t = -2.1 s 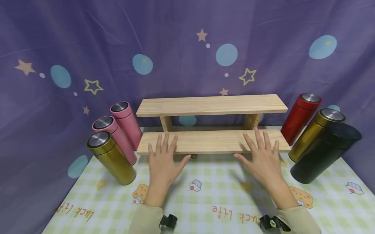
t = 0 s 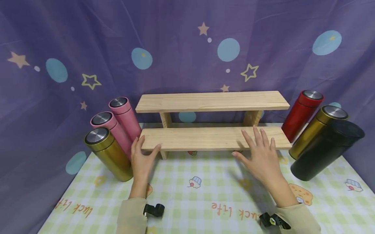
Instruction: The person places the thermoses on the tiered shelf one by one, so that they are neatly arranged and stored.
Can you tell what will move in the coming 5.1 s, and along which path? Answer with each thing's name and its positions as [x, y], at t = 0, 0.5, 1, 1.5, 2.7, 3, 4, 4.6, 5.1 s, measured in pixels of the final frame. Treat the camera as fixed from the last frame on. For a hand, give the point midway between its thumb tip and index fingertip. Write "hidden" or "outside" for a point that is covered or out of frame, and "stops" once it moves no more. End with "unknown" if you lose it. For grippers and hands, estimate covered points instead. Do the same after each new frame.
black thermos: [326, 150] [326, 150] [326, 150] [326, 150] [326, 150] [326, 150] [325, 151] [325, 145] [317, 140]
right hand: [233, 142] [237, 140] [271, 154] [308, 164] [331, 155] [326, 153] [324, 151] [323, 146] [312, 142]

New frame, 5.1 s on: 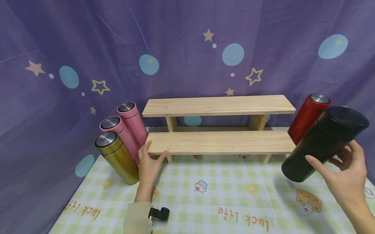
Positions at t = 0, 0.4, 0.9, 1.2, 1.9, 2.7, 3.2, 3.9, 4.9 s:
black thermos: [323, 144] [309, 137] [298, 131] [298, 128] [296, 120] [291, 110] [283, 102] [282, 91] [271, 73]
right hand: [319, 146] [305, 141] [296, 134] [295, 132] [292, 123] [287, 112] [280, 101] [279, 90] [269, 69]

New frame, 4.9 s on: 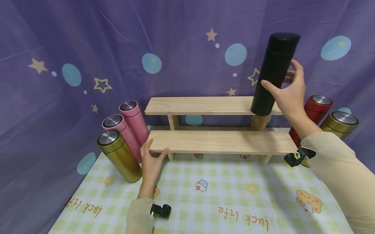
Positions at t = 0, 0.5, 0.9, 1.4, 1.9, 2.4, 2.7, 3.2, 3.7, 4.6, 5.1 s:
black thermos: [274, 74] [267, 72] [263, 71] stops
right hand: [271, 70] [265, 66] [261, 65] [261, 65] [264, 71] [268, 92] [272, 106] [279, 124] [288, 135] [316, 149] [333, 151]

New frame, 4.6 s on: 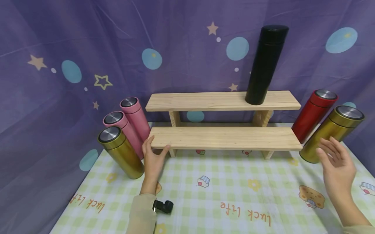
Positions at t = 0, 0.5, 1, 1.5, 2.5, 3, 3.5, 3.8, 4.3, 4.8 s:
gold thermos: [331, 133] [331, 133] [331, 133] [331, 133] [331, 134] [338, 136] [342, 135] [344, 133] [342, 129] [334, 127]
right hand: [319, 144] [337, 146] [338, 146] [330, 138] [327, 135] [332, 136] [338, 135] [337, 133] [337, 130] [329, 126]

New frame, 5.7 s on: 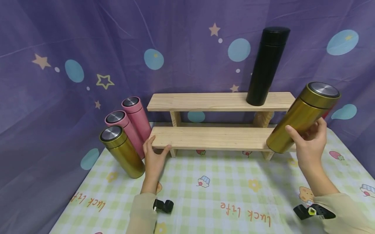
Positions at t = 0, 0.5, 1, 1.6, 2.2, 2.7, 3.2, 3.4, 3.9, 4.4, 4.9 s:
gold thermos: [303, 118] [288, 117] [273, 113] [255, 110] [245, 104] [239, 98] [234, 92] [233, 88] [230, 81] [227, 74] [225, 69]
right hand: [294, 120] [281, 118] [267, 115] [248, 111] [239, 105] [233, 98] [229, 91] [227, 88] [224, 80] [223, 73] [221, 68]

